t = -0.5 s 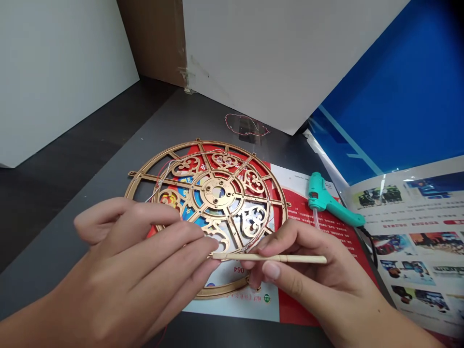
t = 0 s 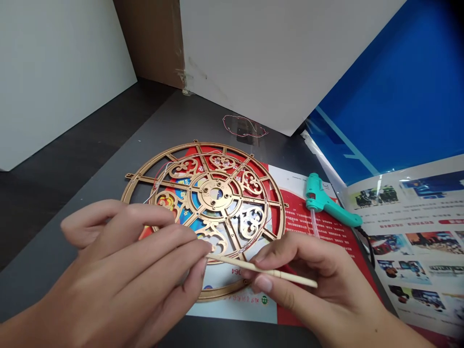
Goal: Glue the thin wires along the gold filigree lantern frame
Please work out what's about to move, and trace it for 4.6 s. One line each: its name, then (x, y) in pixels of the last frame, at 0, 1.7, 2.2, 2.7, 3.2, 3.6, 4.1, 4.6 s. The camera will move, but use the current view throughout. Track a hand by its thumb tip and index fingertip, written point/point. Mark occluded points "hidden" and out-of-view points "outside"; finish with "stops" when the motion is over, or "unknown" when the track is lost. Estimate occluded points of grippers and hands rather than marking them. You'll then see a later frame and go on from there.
thin wooden stick: (262, 270) (322, 213) (321, 205) (314, 199) (319, 205) (321, 205) (318, 205) (317, 205)
left hand: (198, 268)/(204, 266) (172, 239)/(180, 207) unknown
right hand: (237, 288)/(260, 280) (313, 207)/(314, 222) (314, 201)/(314, 216) (296, 196)/(305, 190) (305, 198)/(310, 207) (303, 199)/(310, 206) (297, 203)/(306, 203) (295, 204)/(303, 201)

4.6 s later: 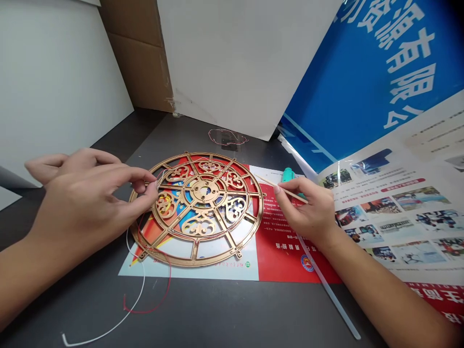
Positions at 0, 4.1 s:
thin wooden stick: (283, 189) (226, 237)
left hand: (149, 174)/(147, 183) (166, 192)/(170, 185)
right hand: (266, 191)/(274, 189) (237, 232)/(234, 245)

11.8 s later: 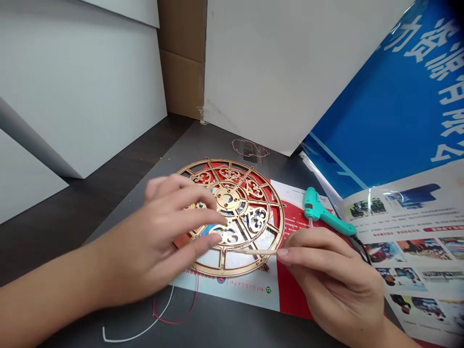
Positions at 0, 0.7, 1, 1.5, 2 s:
thin wooden stick: (261, 252) (259, 265) (261, 269) (259, 271) (261, 286)
left hand: (219, 237)/(228, 232) (220, 256)/(218, 276) (222, 265)/(211, 287) (220, 264)/(206, 282) (223, 287)/(193, 297)
right hand: (291, 252)/(274, 264) (282, 259)/(260, 271) (277, 258)/(261, 272) (277, 268)/(261, 281) (277, 279)/(265, 292)

